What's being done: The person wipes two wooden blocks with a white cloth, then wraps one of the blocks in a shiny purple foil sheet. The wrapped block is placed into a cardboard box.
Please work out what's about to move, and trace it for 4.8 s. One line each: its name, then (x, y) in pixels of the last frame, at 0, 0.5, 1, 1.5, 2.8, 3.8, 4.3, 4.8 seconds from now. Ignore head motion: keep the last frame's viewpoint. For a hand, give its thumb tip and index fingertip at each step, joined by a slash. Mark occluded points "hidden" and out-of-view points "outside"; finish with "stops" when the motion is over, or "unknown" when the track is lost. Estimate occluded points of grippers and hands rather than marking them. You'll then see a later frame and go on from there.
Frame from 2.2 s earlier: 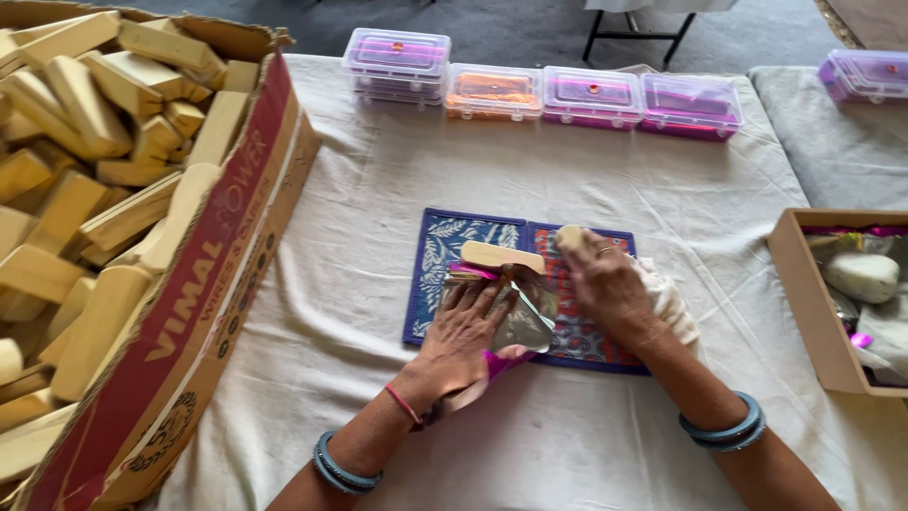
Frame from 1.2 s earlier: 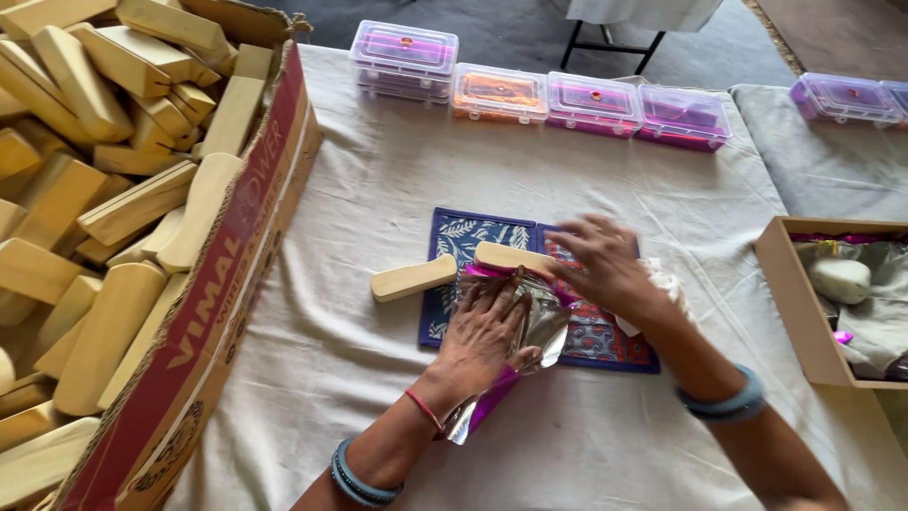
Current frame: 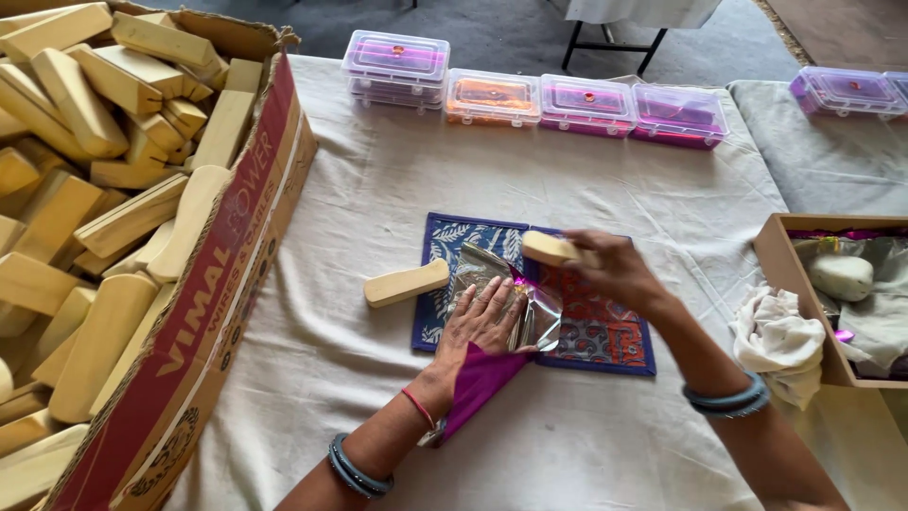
light wooden block: (556, 251) (639, 249) (616, 254) (575, 229) (553, 232) (565, 248) (569, 251) (573, 255)
shiny purple foil sheet: (508, 324) (541, 278) (550, 277) (547, 276) (575, 283) (561, 297) (559, 288) (564, 287)
left hand: (538, 347)/(522, 289) (566, 285)/(554, 239) (545, 290)/(555, 243) (570, 305)/(561, 250) (581, 329)/(566, 276) (561, 264)/(553, 235) (554, 276)/(554, 253) (547, 272)/(552, 253)
right hand: (566, 266)/(563, 236) (636, 270)/(646, 236) (616, 268)/(603, 241) (575, 251)/(578, 224) (563, 252)/(559, 226) (578, 252)/(576, 238) (575, 267)/(576, 252) (608, 269)/(594, 243)

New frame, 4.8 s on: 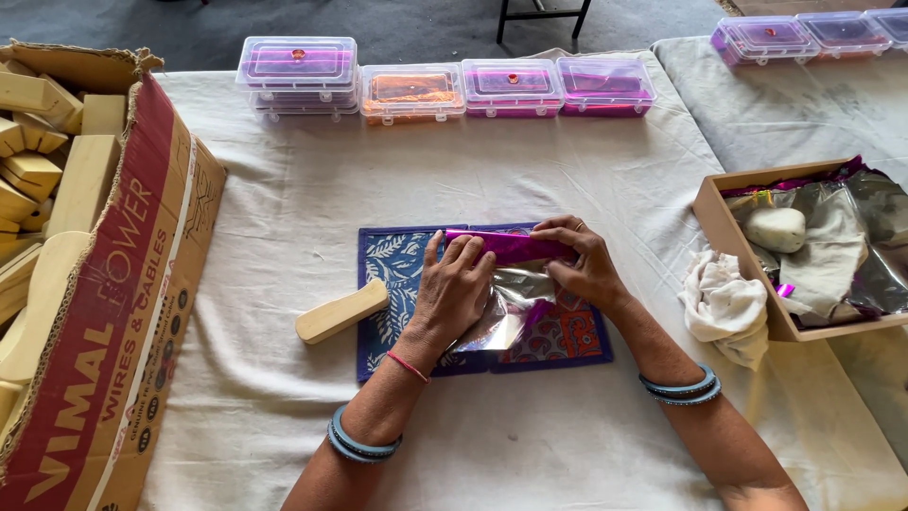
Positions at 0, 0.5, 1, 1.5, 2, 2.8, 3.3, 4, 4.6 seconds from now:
shiny purple foil sheet: (508, 288) (517, 290) (511, 294) (507, 311) (507, 295) (501, 304) (498, 307) (508, 302) (507, 306)
left hand: (488, 276)/(491, 256) (513, 296)/(507, 284) (508, 292)/(493, 282) (482, 269)/(502, 218) (496, 279)/(500, 243) (485, 270)/(488, 261) (495, 258)/(486, 224) (497, 279)/(490, 231) (480, 275)/(487, 234)
right hand: (551, 262)/(534, 238) (544, 259)/(535, 245) (535, 269)/(531, 261) (544, 261)/(537, 245) (535, 278)/(528, 266) (526, 269)/(533, 241) stops

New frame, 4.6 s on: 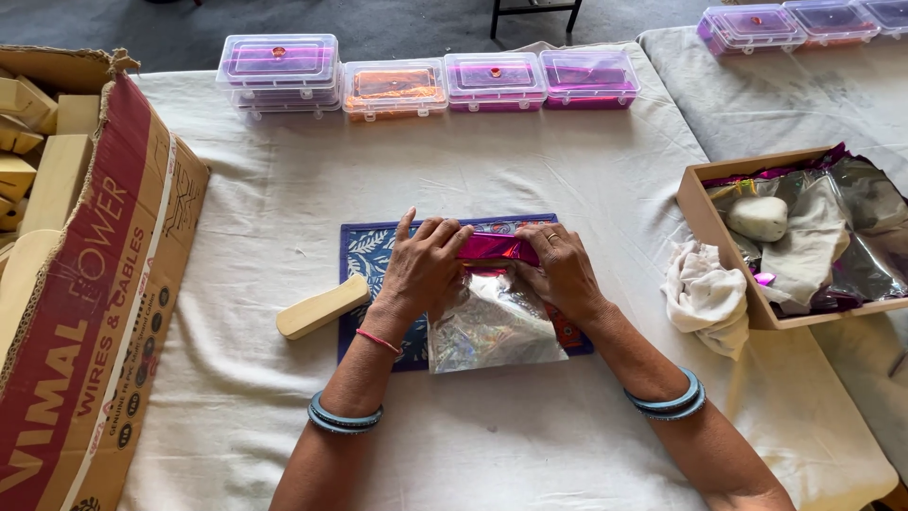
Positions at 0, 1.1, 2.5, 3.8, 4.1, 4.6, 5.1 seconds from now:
shiny purple foil sheet: (491, 301) (494, 296) (480, 293) (478, 295) (480, 281) (497, 292) (497, 286)
left hand: (464, 271)/(469, 230) (466, 261)/(472, 235) (495, 367)/(493, 346) (512, 385)/(514, 348) (507, 349)/(504, 307) (491, 308)/(479, 256) (495, 326)/(482, 274)
right hand: (511, 267)/(518, 234) (510, 264)/(515, 242) (507, 290)/(515, 276) (503, 288)/(500, 252) (503, 287)/(499, 251) (514, 286)/(503, 250) (511, 283)/(502, 247)

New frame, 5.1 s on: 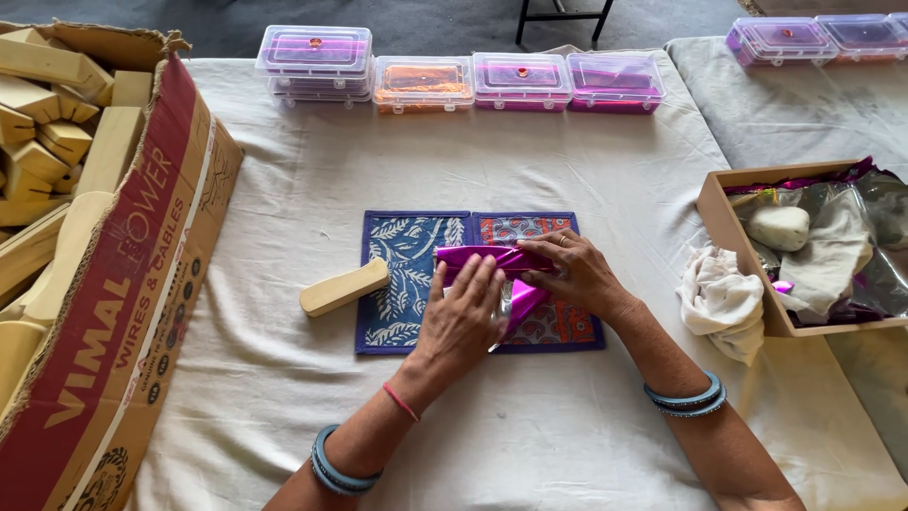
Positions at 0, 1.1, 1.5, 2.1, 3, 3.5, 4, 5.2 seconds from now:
shiny purple foil sheet: (511, 280) (494, 284) (491, 285) (493, 285) (492, 288) stops
left hand: (508, 318)/(497, 267) (551, 371)/(540, 322) (554, 377)/(540, 321) (554, 377)/(540, 318) (554, 377)/(542, 319) (554, 377)/(542, 319) (554, 376)/(542, 319) (549, 370)/(538, 317)
right hand: (525, 278)/(518, 242) (517, 275)/(519, 239) (518, 275)/(521, 242) (523, 284)/(526, 257) (524, 285)/(526, 261) (523, 281)/(524, 255) (522, 281)/(523, 257) (522, 288)/(511, 261)

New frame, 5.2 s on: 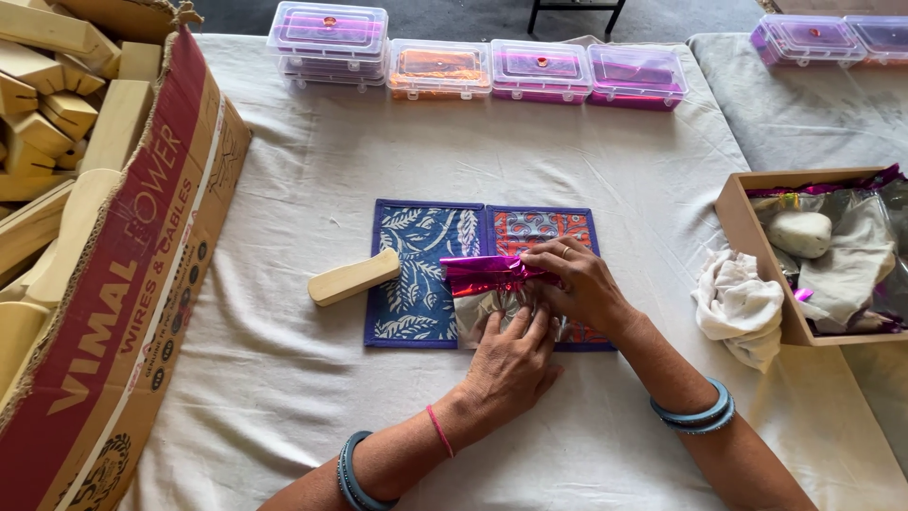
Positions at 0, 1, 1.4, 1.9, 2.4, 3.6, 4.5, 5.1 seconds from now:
shiny purple foil sheet: (498, 285) (514, 288) (518, 300) (505, 297) (521, 299) (513, 299) stops
left hand: (559, 370)/(550, 316) (535, 324)/(532, 305) (494, 312)/(494, 272) stops
right hand: (534, 285)/(524, 257) (538, 304)/(534, 273) (546, 301)/(539, 268) (526, 306)/(515, 272) (550, 310)/(533, 271) (537, 302)/(529, 275) (535, 311)/(526, 269) (531, 308)/(530, 276)

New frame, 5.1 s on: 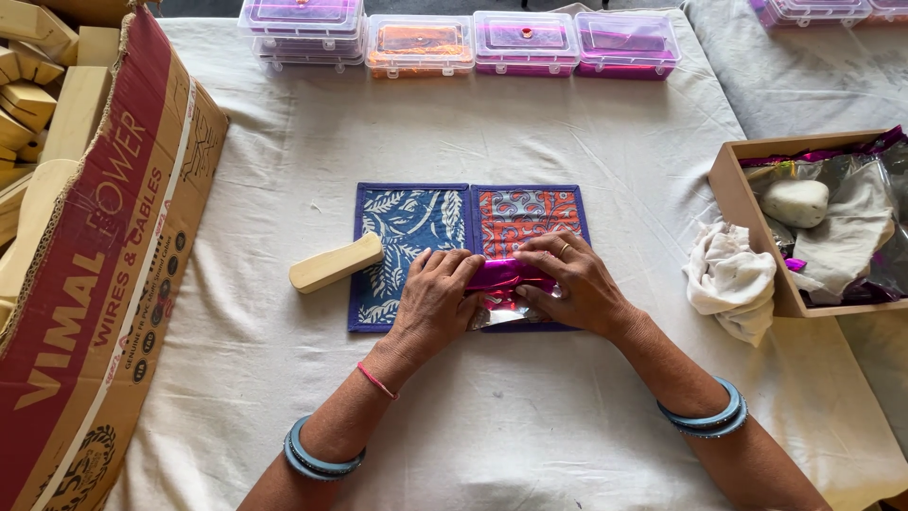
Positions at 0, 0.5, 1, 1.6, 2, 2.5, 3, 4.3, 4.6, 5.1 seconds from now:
shiny purple foil sheet: (498, 284) (496, 282) (492, 281) (488, 279) (486, 278) (487, 279) (485, 282) (497, 273) (502, 271) (477, 278)
left hand: (482, 299)/(482, 260) (482, 286)/(481, 261) (484, 286)/(481, 260) (481, 285)/(481, 260) (481, 285)/(480, 259) (486, 289)/(481, 258) (498, 316)/(480, 258) (478, 278)/(477, 272) (477, 275)/(476, 270) (466, 270)/(475, 261)
right hand: (517, 292)/(515, 259) (506, 307)/(507, 288) (508, 301)/(517, 292) (498, 310)/(492, 291) (498, 314)/(492, 292) (502, 311)/(492, 295) (504, 307)/(499, 292) (522, 273)/(526, 266) (540, 252)/(539, 236) (490, 317)/(481, 260)

